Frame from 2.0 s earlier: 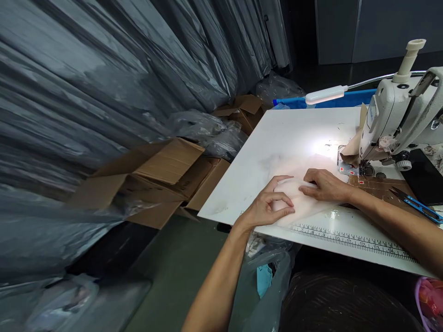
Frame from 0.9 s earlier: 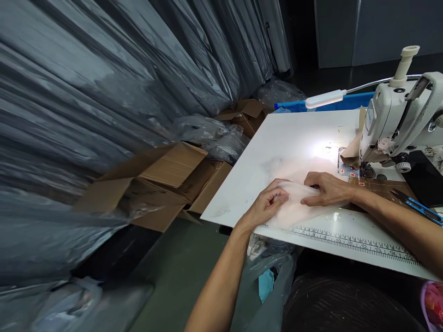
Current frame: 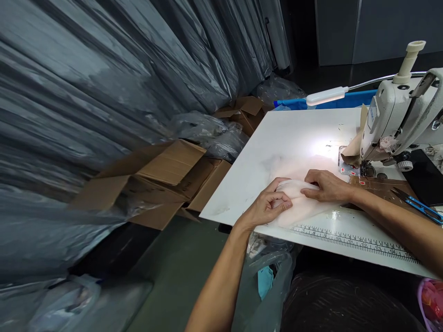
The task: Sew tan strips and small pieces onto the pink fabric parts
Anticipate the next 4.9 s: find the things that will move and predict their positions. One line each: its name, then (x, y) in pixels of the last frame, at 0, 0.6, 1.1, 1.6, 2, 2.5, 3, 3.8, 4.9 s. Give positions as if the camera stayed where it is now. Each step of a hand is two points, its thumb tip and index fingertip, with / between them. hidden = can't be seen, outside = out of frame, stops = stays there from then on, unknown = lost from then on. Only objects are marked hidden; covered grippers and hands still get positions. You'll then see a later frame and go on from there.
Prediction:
left hand: (293, 203)/(290, 209) (289, 205)/(293, 191) (292, 198)/(289, 207) (287, 201)/(293, 188) (294, 203)/(291, 208) (298, 219)/(293, 211) (293, 205)/(290, 210) (291, 198)/(286, 205) (296, 209)/(292, 213)

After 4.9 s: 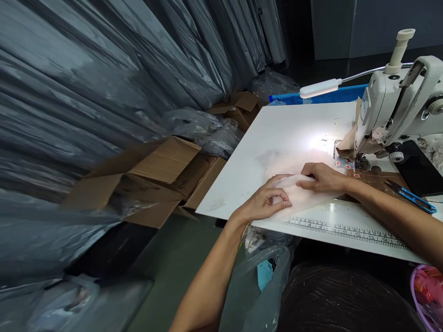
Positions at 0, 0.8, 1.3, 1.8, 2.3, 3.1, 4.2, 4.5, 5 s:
left hand: (291, 202)/(287, 206) (291, 200)/(287, 209) (290, 202)/(288, 207) (287, 192)/(282, 201) (292, 208)/(289, 205) (289, 193)/(285, 202) (291, 201)/(288, 209) (288, 188)/(283, 199) (288, 207)/(286, 211)
right hand: (299, 183)/(310, 183) (299, 183)/(309, 185) (298, 183)/(306, 184) (297, 201)/(305, 186) (299, 185)/(305, 183) (300, 185)/(308, 183) (300, 188)/(305, 184) (296, 190)/(307, 184) (299, 186)/(304, 184)

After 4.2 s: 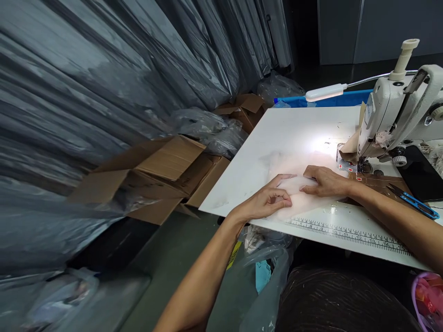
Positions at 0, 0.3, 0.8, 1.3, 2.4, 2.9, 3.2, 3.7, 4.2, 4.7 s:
left hand: (293, 202)/(290, 210) (291, 189)/(285, 200) (291, 208)/(288, 211) (293, 206)/(290, 205) (292, 195)/(279, 203) (290, 194)/(279, 201) (282, 187)/(285, 183) (290, 206)/(288, 211) (285, 201)/(288, 207) (287, 204)/(286, 211)

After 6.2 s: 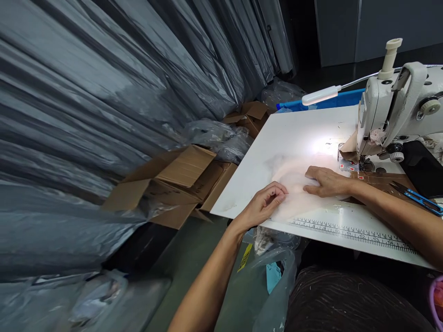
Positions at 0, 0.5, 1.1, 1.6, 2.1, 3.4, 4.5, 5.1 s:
left hand: (285, 194)/(281, 202) (284, 191)/(281, 199) (291, 215)/(295, 208) (289, 206)/(289, 210) (289, 203)/(286, 211) (286, 199)/(285, 206) (288, 203)/(288, 209) (289, 210)/(288, 212)
right hand: (304, 188)/(307, 185) (300, 202)/(307, 188) (304, 188)/(305, 183) stops

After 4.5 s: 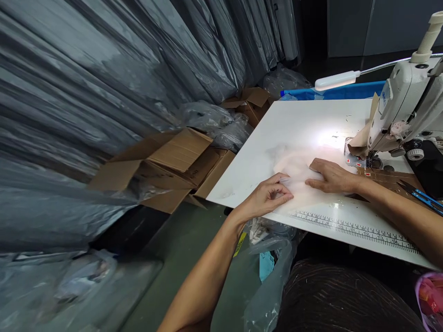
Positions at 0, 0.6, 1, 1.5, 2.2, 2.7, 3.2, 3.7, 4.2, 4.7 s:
left hand: (292, 195)/(290, 201) (292, 203)/(291, 204) (288, 190)/(284, 199) (293, 196)/(295, 186) (294, 195)/(293, 202) (295, 204)/(295, 198) (292, 189)/(289, 197) (295, 202)/(293, 201) (293, 194)/(292, 202) (296, 200)/(291, 203)

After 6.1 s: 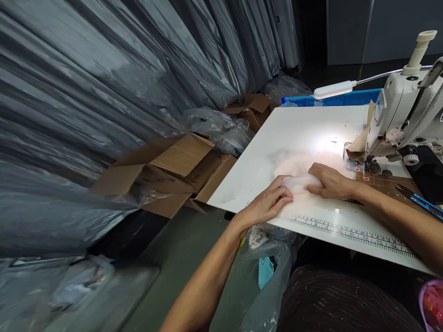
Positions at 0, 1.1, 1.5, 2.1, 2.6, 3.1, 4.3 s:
left hand: (291, 197)/(289, 204) (292, 198)/(291, 205) (294, 203)/(296, 199) (294, 189)/(287, 199) (294, 205)/(293, 207) (297, 183)/(284, 195) (300, 197)/(295, 206)
right hand: (308, 186)/(311, 184) (305, 186)/(312, 184) (305, 186)/(310, 183) (305, 186)/(312, 184) (305, 181)/(309, 182) (302, 185)/(308, 180) (306, 177)/(308, 178)

